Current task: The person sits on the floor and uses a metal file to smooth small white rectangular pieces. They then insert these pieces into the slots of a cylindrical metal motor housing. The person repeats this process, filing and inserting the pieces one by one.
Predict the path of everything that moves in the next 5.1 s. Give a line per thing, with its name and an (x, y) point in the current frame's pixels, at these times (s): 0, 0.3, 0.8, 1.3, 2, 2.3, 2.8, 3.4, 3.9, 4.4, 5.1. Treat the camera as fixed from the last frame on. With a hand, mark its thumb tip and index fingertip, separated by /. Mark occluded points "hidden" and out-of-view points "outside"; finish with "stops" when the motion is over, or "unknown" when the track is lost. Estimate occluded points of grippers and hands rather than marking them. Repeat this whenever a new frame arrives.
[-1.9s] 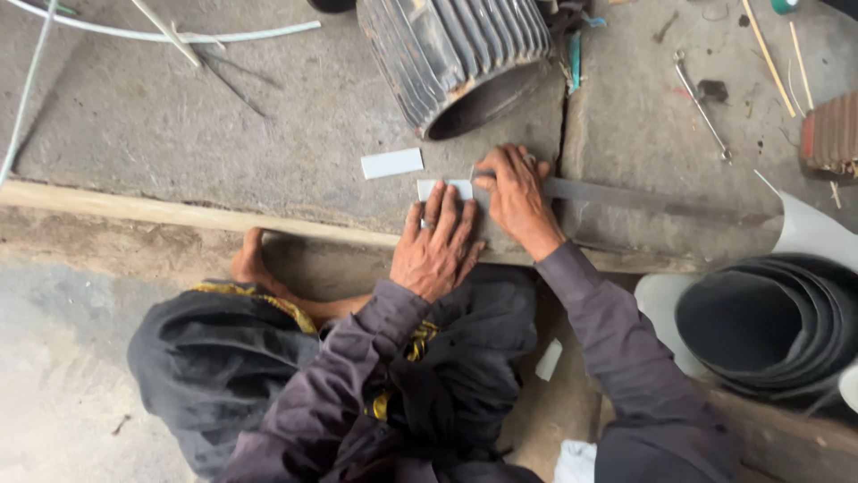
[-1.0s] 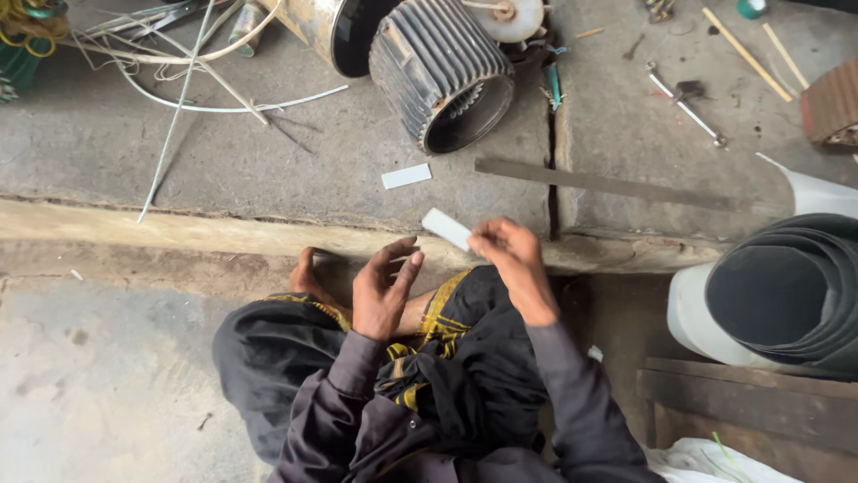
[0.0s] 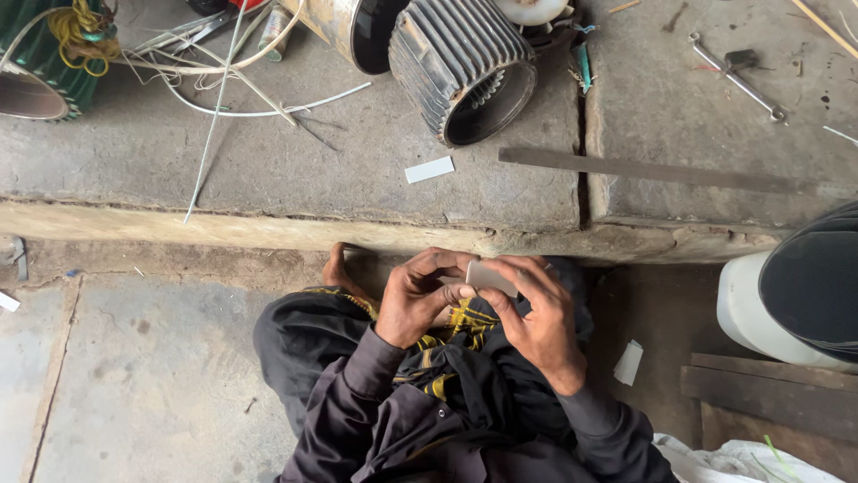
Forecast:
small white rectangular strip: (491, 278) (487, 284) (495, 282) (488, 279) (483, 255) (481, 152) (480, 138) (475, 135) stops
left hand: (471, 292)/(471, 260) (470, 287)/(468, 271) (472, 284)/(466, 274) (469, 287)/(471, 274) (468, 259)/(471, 248) (429, 182)/(429, 177) (366, 154)/(361, 143) (367, 151)/(363, 141) (366, 154)/(364, 144) stops
right hand: (484, 289)/(489, 262) (483, 284)/(486, 267) (476, 290)/(486, 268) (489, 287)/(491, 272) (488, 253)/(489, 244) (488, 155)/(488, 151) (469, 131)/(475, 123) (464, 126)/(475, 115) (471, 129)/(487, 108) (467, 136)/(484, 131) (469, 140)/(480, 138)

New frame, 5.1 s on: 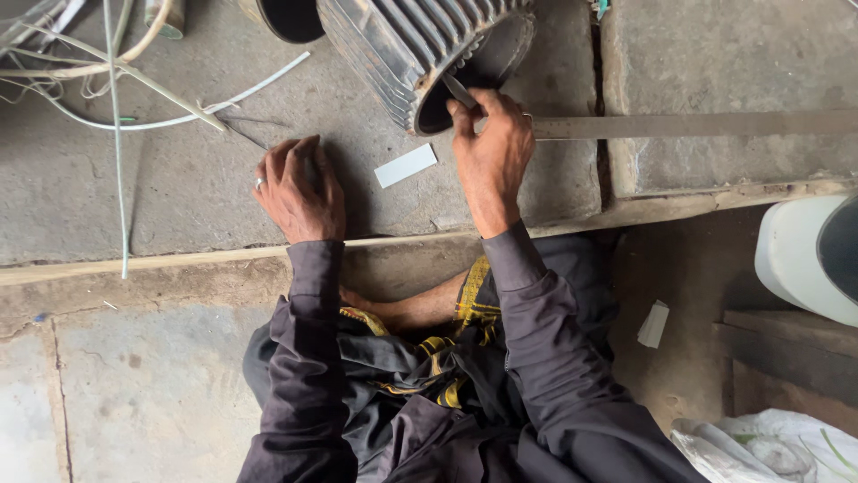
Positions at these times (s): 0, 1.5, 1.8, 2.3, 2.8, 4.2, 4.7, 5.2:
small white rectangular strip: (460, 93) (430, 87) (425, 84) hidden hidden hidden hidden hidden
small white rectangular strip: (405, 165) (405, 165) (405, 165) (405, 165) (405, 165) (395, 211) (412, 299) (419, 327)
left hand: (321, 153)/(314, 141) (296, 153)/(289, 141) (296, 158)/(289, 146) (296, 153)/(289, 140) (298, 151)/(292, 139) (349, 323)/(342, 309) (392, 321)/(397, 306) (399, 335)/(407, 317)
right hand: (454, 106)/(469, 98) (435, 96)/(445, 85) (431, 89)/(438, 82) (430, 82)/(446, 73) (433, 71)/(446, 64) (391, 224)/(388, 201) (399, 315)/(404, 302) (416, 351)/(407, 326)

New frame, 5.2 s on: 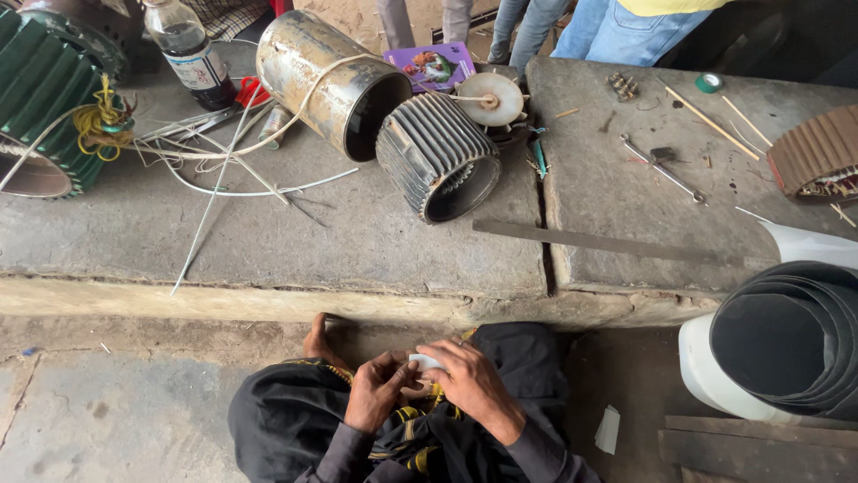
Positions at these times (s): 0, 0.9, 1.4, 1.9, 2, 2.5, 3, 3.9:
small white rectangular strip: (428, 362) (429, 372) (432, 384) (443, 376) (445, 370) (428, 351) (440, 347) (433, 339)
left hand: (411, 365)/(417, 357) (412, 379)/(415, 371) (412, 385)/(417, 373) (422, 377)/(426, 363) (424, 374)/(424, 361) (415, 362)/(416, 339) (416, 350)/(417, 343) (425, 345)/(427, 334)
right hand: (427, 373)/(422, 348) (432, 384)/(428, 361) (434, 397)/(423, 358) (436, 388)/(434, 358) (435, 382)/(435, 355) (422, 364)/(417, 338) (431, 344)/(433, 331) (440, 333)/(443, 327)

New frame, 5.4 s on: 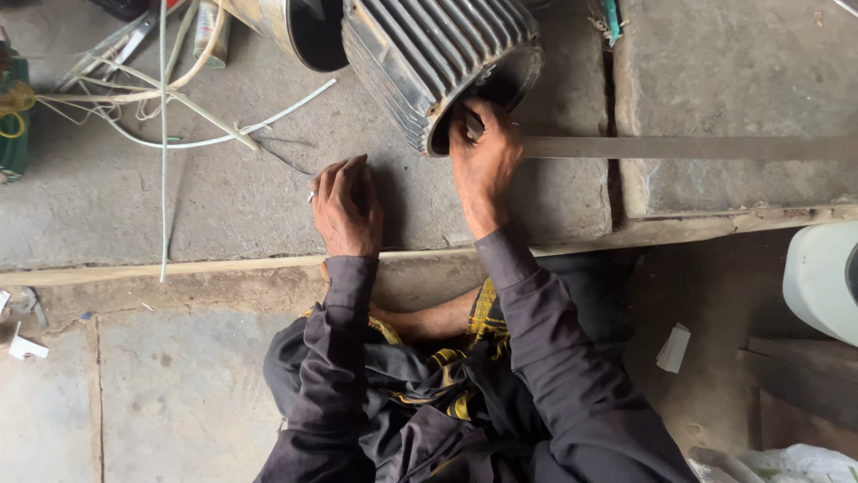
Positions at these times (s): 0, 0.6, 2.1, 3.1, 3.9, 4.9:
small white rectangular strip: (473, 125) hidden (457, 115) (448, 115) stops
long flat metal file or ruler: (704, 148) (704, 148) (704, 148) (751, 146) (698, 153) (698, 153)
left hand: (365, 175)/(363, 159) (365, 171)/(361, 157) (369, 175)/(367, 158) (350, 188)/(357, 177) (359, 185)/(355, 188) (356, 176)/(357, 171)
right hand: (456, 114)/(466, 104) (450, 126)/(455, 110) (464, 119)/(469, 111) (594, 173)/(590, 130) (484, 149)/(490, 147) (438, 133)/(461, 119)

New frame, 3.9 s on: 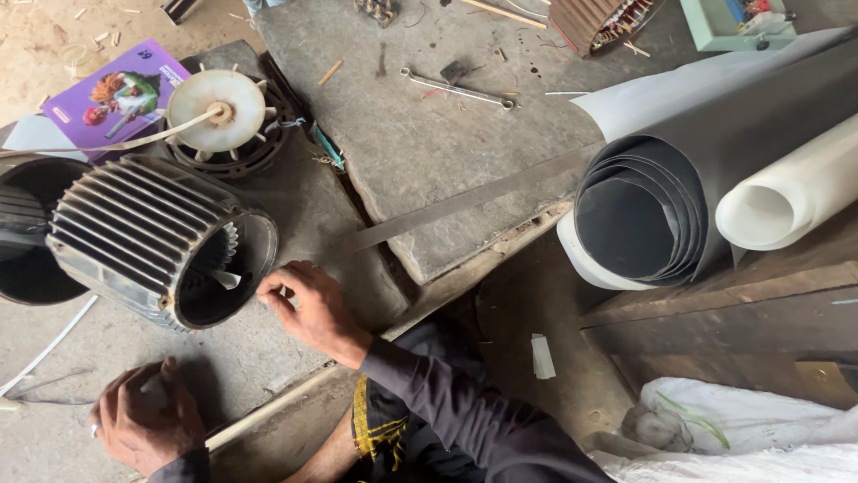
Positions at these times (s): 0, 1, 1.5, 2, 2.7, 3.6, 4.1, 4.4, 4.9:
left hand: (168, 376)/(163, 381) (147, 375)/(149, 369) (155, 369)/(154, 366) (156, 370)/(155, 367) (157, 369)/(158, 368) (163, 367)/(165, 365) (77, 315)/(93, 289) (88, 297)/(110, 280) (88, 304)/(106, 281)
right hand: (263, 292)/(265, 289) (219, 296)/(236, 274) (227, 284)/(234, 266) (230, 282)/(237, 278) (230, 279)/(234, 273) (234, 270)/(247, 262) (242, 271)/(252, 265) (243, 266)/(255, 261) (221, 318)/(229, 278)

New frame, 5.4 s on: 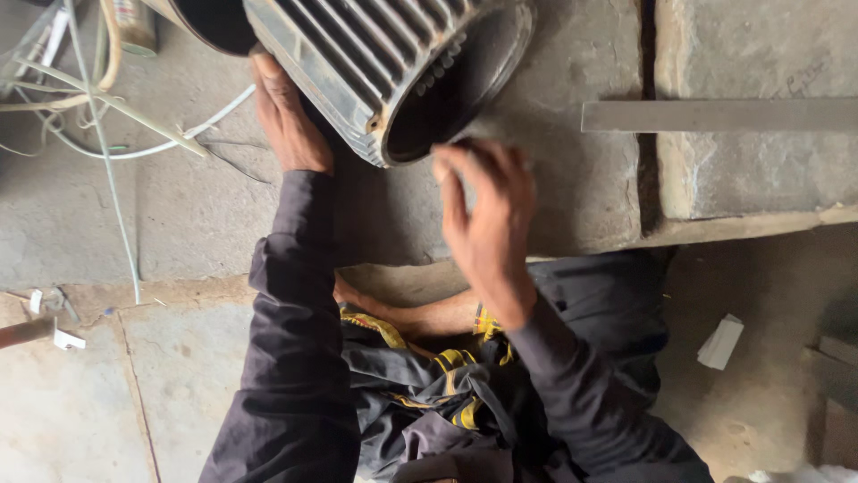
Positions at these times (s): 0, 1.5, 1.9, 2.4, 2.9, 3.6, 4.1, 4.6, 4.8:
grey finned cylindrical motor housing: (386, 51) outside outside outside (429, 48) (382, 8) (326, 102) (230, 115) (230, 115)
left hand: (265, 78)/(270, 28) (299, 199)/(281, 134) (311, 207)/(296, 130) (318, 200)/(302, 121) (326, 205)/(308, 136) (297, 233)/(249, 139) (237, 138)/(193, 52) (388, 243)/(275, 167) (382, 238)/(315, 212)
right hand: (444, 162)/(443, 147) (547, 6)/outside (503, 9)/outside outside (482, 19)/outside (513, 135)/(529, 73) (381, 216)/(391, 193) (428, 410)/(503, 323) outside/(602, 385)

